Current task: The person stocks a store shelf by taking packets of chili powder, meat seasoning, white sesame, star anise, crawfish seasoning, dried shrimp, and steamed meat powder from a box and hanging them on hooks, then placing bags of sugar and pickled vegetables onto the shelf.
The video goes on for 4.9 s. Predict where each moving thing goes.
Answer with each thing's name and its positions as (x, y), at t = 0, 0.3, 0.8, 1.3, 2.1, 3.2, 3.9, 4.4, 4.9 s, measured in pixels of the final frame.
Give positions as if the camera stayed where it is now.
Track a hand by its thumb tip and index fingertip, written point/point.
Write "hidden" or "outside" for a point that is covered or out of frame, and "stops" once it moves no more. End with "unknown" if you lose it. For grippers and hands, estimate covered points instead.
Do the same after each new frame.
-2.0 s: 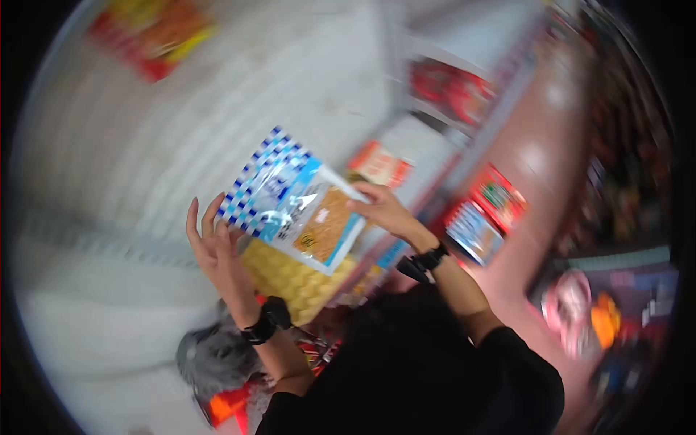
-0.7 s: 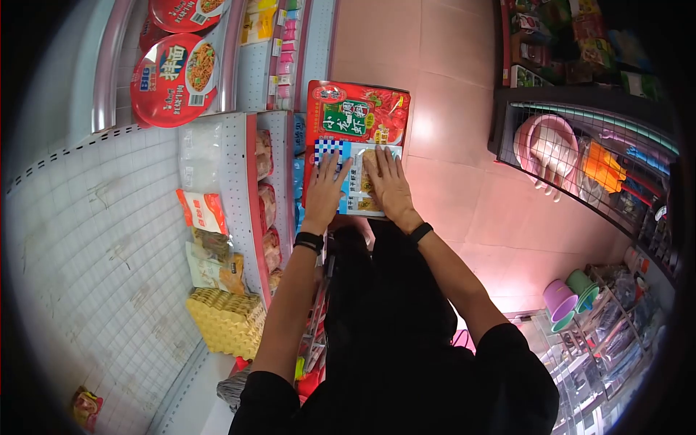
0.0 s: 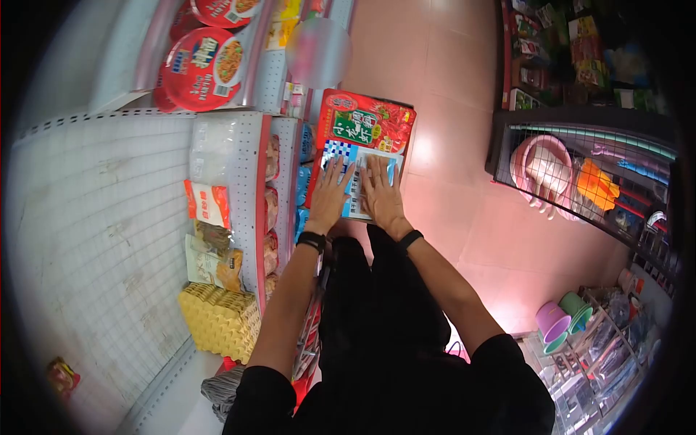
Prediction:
blue checkered dried shrimp packet: (359, 181) (342, 176) stops
yellow and red steamed meat powder packet: (63, 376) (63, 376) (63, 376) hidden (95, 358) (352, 206) stops
left hand: (348, 195)/(353, 164) (298, 236)/(284, 210) (131, 391)/(117, 391) (82, 389)/(75, 391) (113, 375)/(106, 368) (326, 217)/(316, 204) (333, 204)/(350, 185) (224, 263)/(220, 251) (85, 390)/(79, 391)
right hand: (363, 198)/(365, 168) (302, 232)/(290, 213) (92, 363)/(86, 367) unknown

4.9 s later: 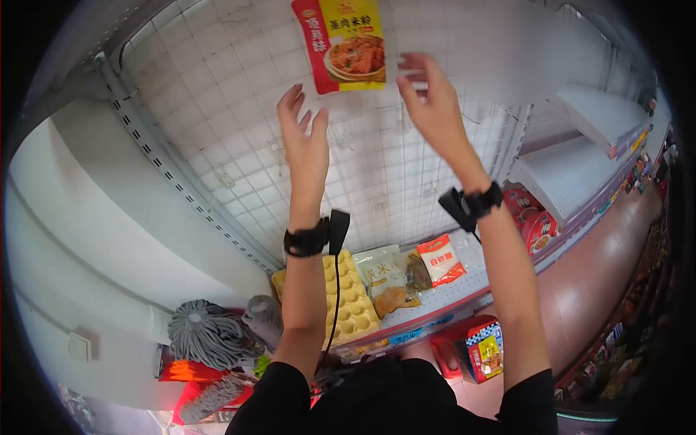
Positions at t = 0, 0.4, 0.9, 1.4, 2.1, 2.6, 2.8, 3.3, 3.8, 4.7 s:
yellow and red steamed meat powder packet: (341, 41) (347, 41) (364, 41) (484, 319) (518, 349) (512, 343) stops
left hand: (322, 109)/(302, 87) (331, 96)/(324, 73) (338, 109)/(339, 87) (472, 328)/(484, 316) (495, 352)/(498, 348) (460, 351)/(461, 349) (437, 360)/(438, 356) (383, 323)/(385, 308) (355, 313)/(346, 296) (346, 319)/(338, 306)
right hand: (400, 78)/(403, 63) (378, 74)/(376, 68) (408, 91)/(402, 80) (488, 329)/(486, 326) (519, 360)/(526, 355) (491, 373)/(500, 353) (487, 373)/(498, 352) (508, 366)/(508, 361) (421, 313)/(425, 299) (393, 299)/(402, 287)

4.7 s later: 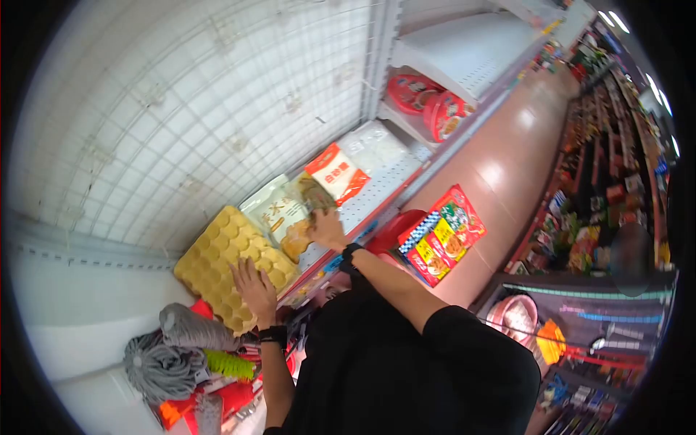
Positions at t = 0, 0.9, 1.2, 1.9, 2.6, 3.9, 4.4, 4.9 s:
clear bag of white sugar: (362, 152) (362, 152) (382, 151) (403, 135) (469, 244) (475, 232) stops
clear bag of white sugar: (382, 139) (382, 139) (382, 139) (382, 139) (382, 139) (408, 146) (403, 145) (430, 208)
left hand: (262, 271)/(249, 259) (276, 242)/(263, 236) (277, 243)/(264, 236) (311, 223)/(296, 203) (454, 233)/(458, 229) (398, 152)/(396, 148) (374, 162)/(378, 160) (420, 183)/(420, 183)
right hand: (309, 229)/(316, 211) (392, 162)/(387, 170) (385, 154)/(385, 164) (423, 149)/(429, 152) (479, 255)/(481, 252) (427, 155)/(432, 158) (410, 143)/(411, 154) (454, 216)/(453, 208)

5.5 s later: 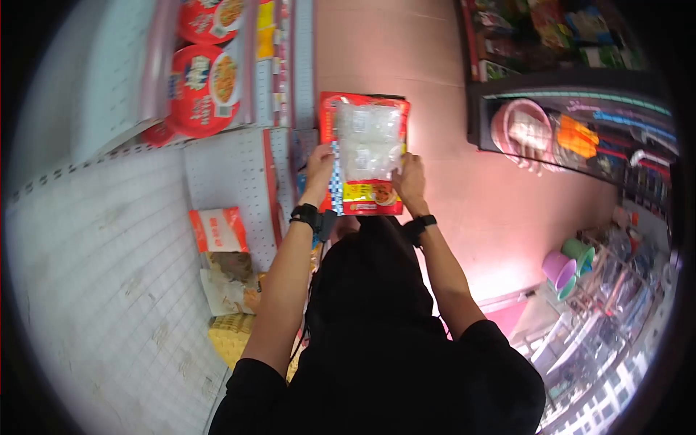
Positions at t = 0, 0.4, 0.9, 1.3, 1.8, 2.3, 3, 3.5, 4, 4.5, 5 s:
orange and white sugar bag: (219, 231) (219, 231) (225, 226) (221, 230) (309, 215) (363, 192) (360, 202) stops
clear pouch of pickled vegetables: (229, 266) (229, 266) (229, 266) (229, 266) (229, 266) (229, 266) (229, 264) (232, 259) (234, 264) (273, 277) (259, 315)
left hand: (334, 153)/(335, 146) (230, 236)/(226, 226) (203, 231)/(201, 230) (199, 233)/(198, 232) (266, 223)/(267, 221) (328, 200)/(329, 194) (208, 270)/(199, 265) (213, 265)/(206, 262) (214, 270)/(208, 264) (241, 289)/(246, 275) (194, 354)/(214, 310)
right hand: (397, 170)/(405, 157) (274, 201)/(268, 191) (243, 222)/(246, 223) (243, 223)/(244, 222) (350, 206)/(344, 202) (393, 187)/(395, 187) (259, 248)/(266, 248) (253, 262)/(255, 262) (247, 265)/(251, 266) (312, 275)/(304, 270) (313, 303)/(290, 273)

